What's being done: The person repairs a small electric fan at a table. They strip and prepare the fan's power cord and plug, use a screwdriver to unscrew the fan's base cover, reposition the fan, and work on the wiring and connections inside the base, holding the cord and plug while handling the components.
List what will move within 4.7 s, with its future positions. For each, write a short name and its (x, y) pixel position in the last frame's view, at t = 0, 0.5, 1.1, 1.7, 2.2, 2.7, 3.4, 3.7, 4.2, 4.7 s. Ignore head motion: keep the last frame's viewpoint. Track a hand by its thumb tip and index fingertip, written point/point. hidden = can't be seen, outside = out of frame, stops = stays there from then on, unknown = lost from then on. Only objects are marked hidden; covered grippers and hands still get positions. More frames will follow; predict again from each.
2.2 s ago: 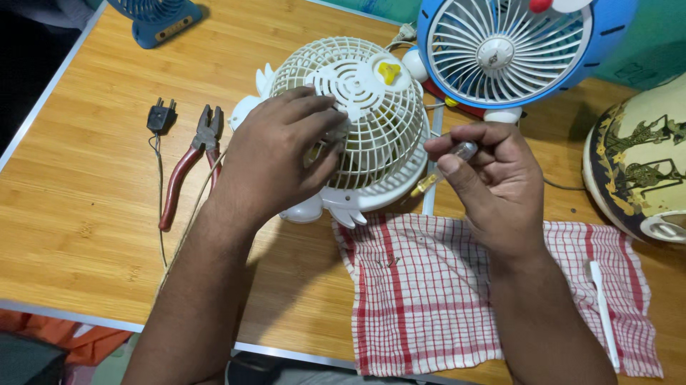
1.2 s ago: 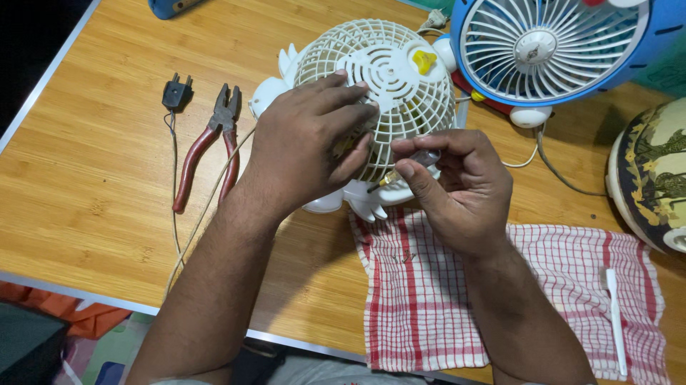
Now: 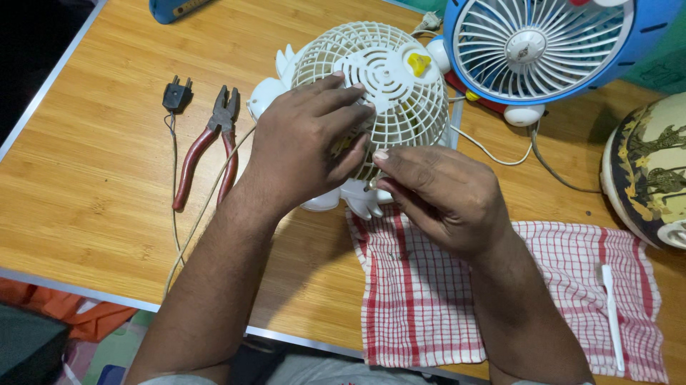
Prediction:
clear-handled tester screwdriver: (382, 178) (391, 176) (394, 173) (400, 179) (398, 177) (398, 171) stops
left hand: (362, 140)/(365, 112) (363, 142)/(368, 115) (380, 184)/(383, 154) (384, 198)/(390, 174) (387, 193)/(389, 165) (388, 191)/(381, 167) (385, 193)/(384, 169) (384, 194)/(376, 168) (385, 191)/(382, 164) (380, 189)/(377, 168)
right hand: (382, 185)/(383, 155) (407, 187)/(392, 156) (399, 187)/(397, 153) (413, 195)/(407, 162) (414, 192)/(403, 166) (401, 185)/(401, 154) (402, 181)/(402, 150) (400, 181)/(395, 154) (409, 182)/(397, 158) (416, 179)/(402, 150)

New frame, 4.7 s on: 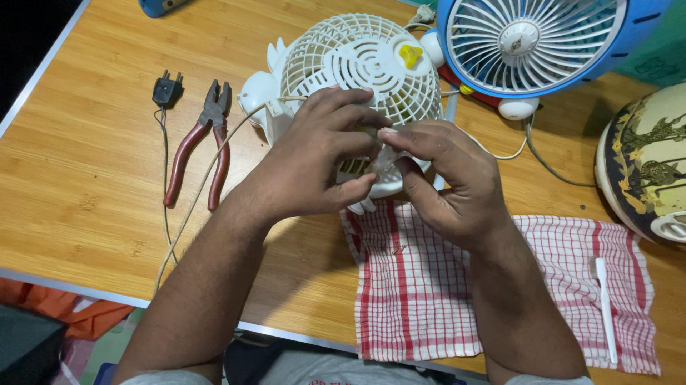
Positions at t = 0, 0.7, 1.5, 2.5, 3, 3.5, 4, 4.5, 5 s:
left hand: (371, 182)/(369, 160) (379, 184)/(374, 153) (356, 180)/(379, 145) (366, 181)/(378, 157) (376, 187)/(371, 164) (341, 130)/(327, 74) (304, 146)/(279, 100) (311, 140)/(290, 106) (312, 139)/(293, 105)
right hand: (407, 171)/(392, 141) (390, 168)/(386, 144) (395, 162)/(399, 137) (400, 180)/(384, 148) (392, 180)/(388, 155) (396, 172)/(393, 146) (392, 177)/(395, 149) (406, 169)/(411, 144) (404, 175)/(404, 149)

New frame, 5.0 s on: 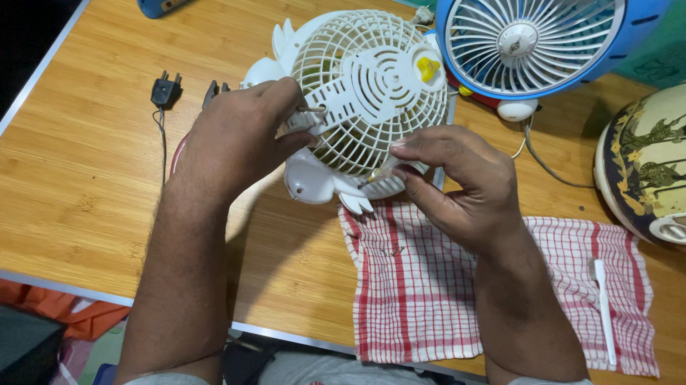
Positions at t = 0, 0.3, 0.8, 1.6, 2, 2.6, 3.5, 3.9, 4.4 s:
white plastic desk fan: (357, 102) (357, 102) (355, 101) (354, 102) (353, 102) (356, 104) (357, 117) (357, 117) (355, 104)
clear-handled tester screwdriver: (386, 168) (380, 168) (380, 174) (392, 165) (398, 162) (442, 154) (506, 212) (521, 175) (482, 121)
left hand: (310, 141)/(291, 106) (310, 141)/(291, 107) (310, 139)/(290, 107) (307, 140)/(288, 107) (303, 135)/(290, 102) (308, 140)/(297, 71) (414, 246)/(419, 237) (412, 212)/(399, 205) (377, 205)/(329, 203)
right hand: (402, 177)/(402, 150) (391, 177)/(391, 154) (393, 187)/(386, 158) (397, 173)/(402, 145) (412, 167)/(425, 137) (468, 146)/(494, 109) (536, 204)/(557, 172) (545, 167)/(576, 141) (502, 107)/(522, 95)

